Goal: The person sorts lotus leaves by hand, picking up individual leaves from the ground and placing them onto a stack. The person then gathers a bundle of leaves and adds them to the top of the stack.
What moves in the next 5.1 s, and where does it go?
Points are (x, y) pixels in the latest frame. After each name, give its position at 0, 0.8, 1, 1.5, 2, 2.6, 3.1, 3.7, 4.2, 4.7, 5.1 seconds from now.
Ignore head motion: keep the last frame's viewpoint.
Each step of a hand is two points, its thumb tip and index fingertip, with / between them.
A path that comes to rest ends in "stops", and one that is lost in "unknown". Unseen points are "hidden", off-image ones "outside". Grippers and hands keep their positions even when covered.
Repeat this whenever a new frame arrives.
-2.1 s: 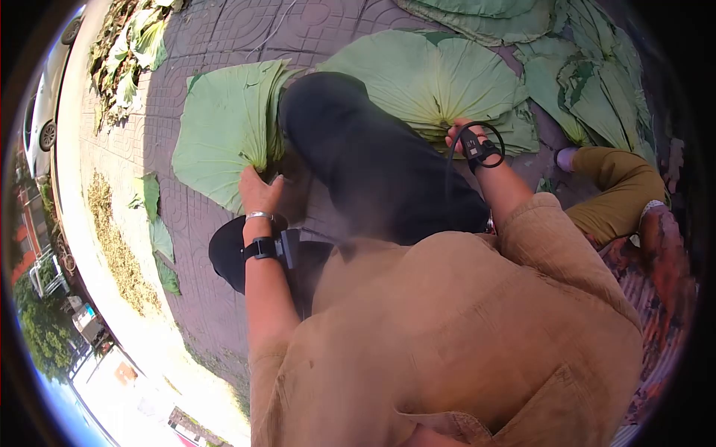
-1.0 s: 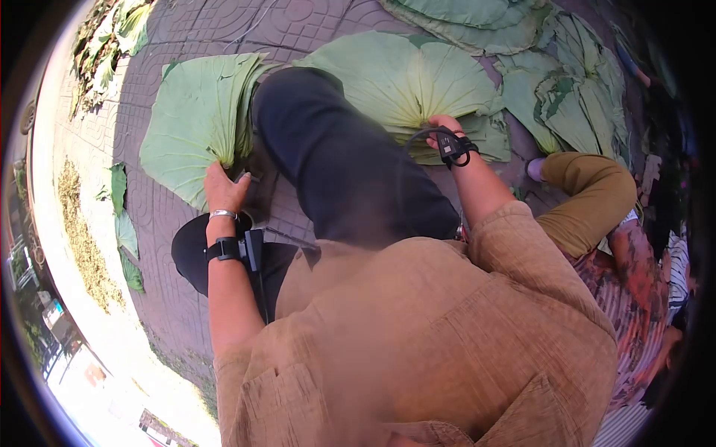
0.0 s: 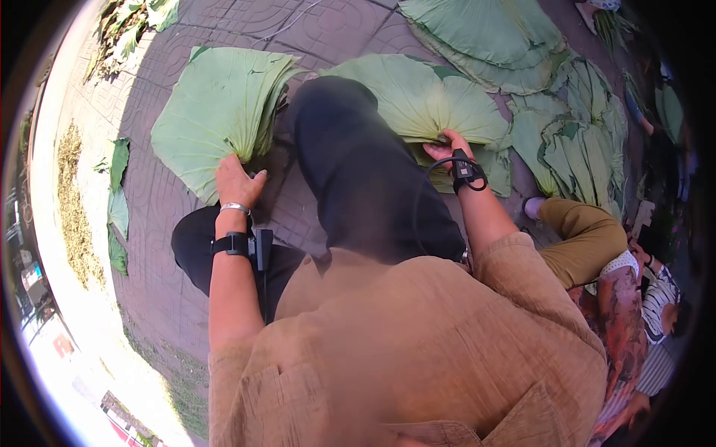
bunch of folded green lotus leaves: (425, 101) outside outside (208, 122) (217, 115) stops
bunch of folded green lotus leaves: hidden (416, 141) (416, 141) (416, 141) (416, 141) (416, 141) (416, 141) (416, 141) (443, 111) (456, 110) (446, 105)
left hand: (261, 173)/(237, 160) (256, 178)/(234, 163) (251, 180)/(231, 163) (240, 193)/(230, 176) (230, 182)/(230, 177) (229, 175)/(222, 155) (237, 173)/(229, 152) (259, 175)/(230, 143) (266, 174)/(234, 140) unknown
right hand: (443, 129)/(435, 130) outside unknown

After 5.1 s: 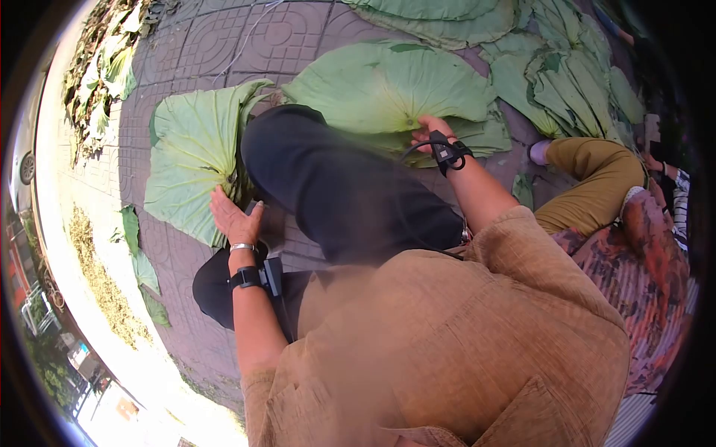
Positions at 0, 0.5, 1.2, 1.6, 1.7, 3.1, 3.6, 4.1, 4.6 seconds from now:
bunch of folded green lotus leaves: (394, 87) (389, 92) (366, 78) (343, 29) (322, 8) (159, 197) (185, 173) (186, 170) (187, 167)
right hand: (419, 118)/(418, 123) (417, 135)/(414, 138) (430, 79)/(427, 83) outside outside (195, 195)/(198, 192) (205, 199)/(212, 186) (206, 208)/(219, 193) (204, 210)/(217, 199)

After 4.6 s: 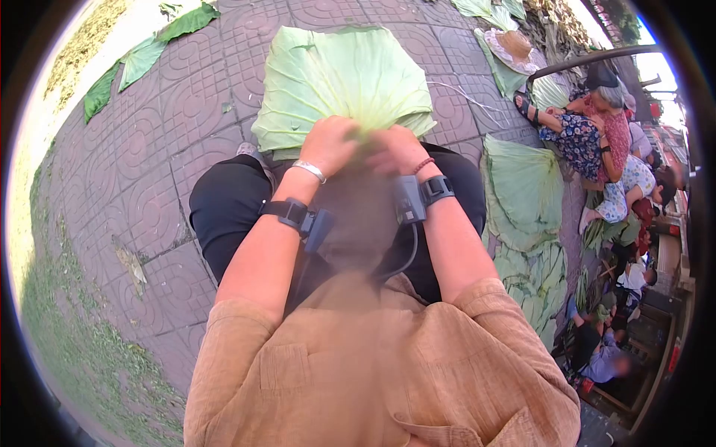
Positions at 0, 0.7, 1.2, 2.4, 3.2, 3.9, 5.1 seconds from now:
bunch of folded green lotus leaves: (489, 243) (489, 243) (489, 243) (483, 224) (469, 220) (477, 207) (358, 46)
left hand: (354, 144)/(357, 130) (368, 146)/(367, 116) (365, 155)/(370, 121) unknown
right hand: (373, 132)/(373, 138) (506, 202)/(498, 203) (449, 262)/(444, 263) (449, 249)/(447, 251) (439, 246)/(432, 246) (470, 229)/(461, 225) (455, 88)/(440, 79)

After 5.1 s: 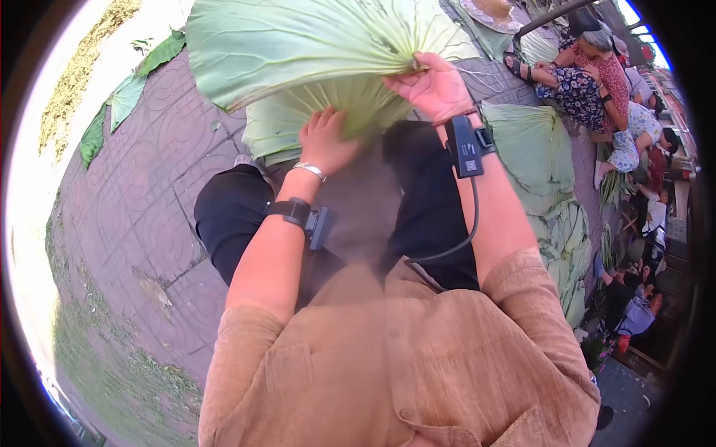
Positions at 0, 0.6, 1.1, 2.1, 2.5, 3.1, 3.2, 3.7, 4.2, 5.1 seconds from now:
bunch of folded green lotus leaves: (319, 39) (317, 81) (331, 80) (325, 71) stops
bunch of folded green lotus leaves: hidden hidden (489, 196) (489, 196) (489, 196) (482, 197) (484, 197) (484, 189) (465, 195) (459, 192)
left hand: (354, 144)/(344, 112) (342, 132)/(328, 123) (356, 120)/(350, 101) (356, 126)/(347, 103) (363, 127)/(351, 104) stops
right hand: (422, 57)/(405, 52) (384, 98)/(378, 97) (383, 106)/(379, 110) (498, 223)/(494, 224) (450, 234)/(448, 236) (441, 222)/(432, 225) (443, 221)/(437, 224) (466, 218)/(460, 220) (442, 228)/(434, 230) (457, 223)/(449, 222)

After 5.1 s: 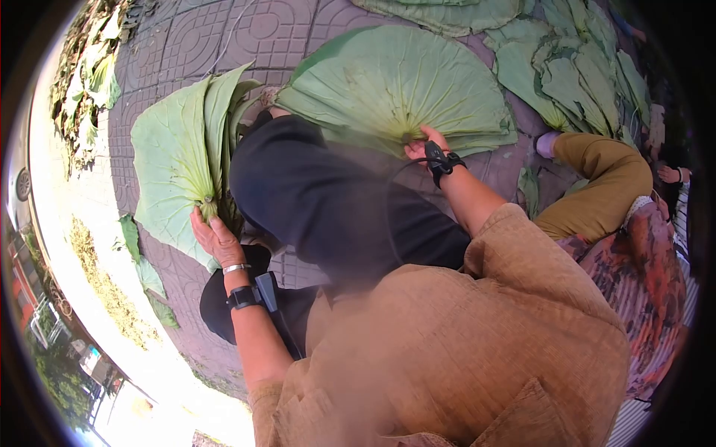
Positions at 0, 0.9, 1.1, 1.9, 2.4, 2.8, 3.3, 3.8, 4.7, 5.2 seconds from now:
bunch of folded green lotus leaves: (394, 87) outside outside (181, 176) (184, 166) (184, 157) stops
bunch of folded green lotus leaves: hidden (394, 112) (394, 112) (394, 112) (394, 112) (394, 112) (394, 112) (394, 112) (411, 87) (410, 89)
left hand: (215, 216)/(196, 207) (211, 219)/(192, 212) (192, 230)/(187, 219) (199, 263)/(208, 261) (182, 267)/(180, 259) (183, 254)/(174, 247) (183, 239)/(167, 234) (199, 220)/(189, 211) stops
right hand: (420, 123)/(413, 128) outside unknown

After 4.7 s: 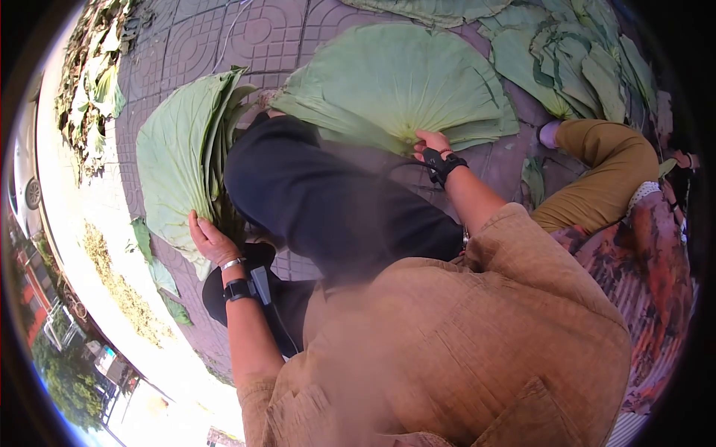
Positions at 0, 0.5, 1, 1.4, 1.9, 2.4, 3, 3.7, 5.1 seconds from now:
bunch of folded green lotus leaves: (397, 84) (396, 86) (397, 83) (390, 83) (372, 82) (356, 50) (83, 74) (151, 252) (150, 273)
left hand: (200, 220)/(193, 212) (200, 220)/(193, 212) (200, 219)/(193, 212) (200, 220)/(193, 212) (200, 221)/(191, 214) (199, 225)/(188, 220) (182, 250)/(175, 240) (175, 252)/(178, 240) (208, 228)/(182, 221)
right hand: (418, 132)/(417, 136) (410, 143)/(405, 150) (415, 133)/(407, 139) (414, 121)/(400, 127) (431, 93)/(422, 97) (471, 19)/(457, 23) unknown

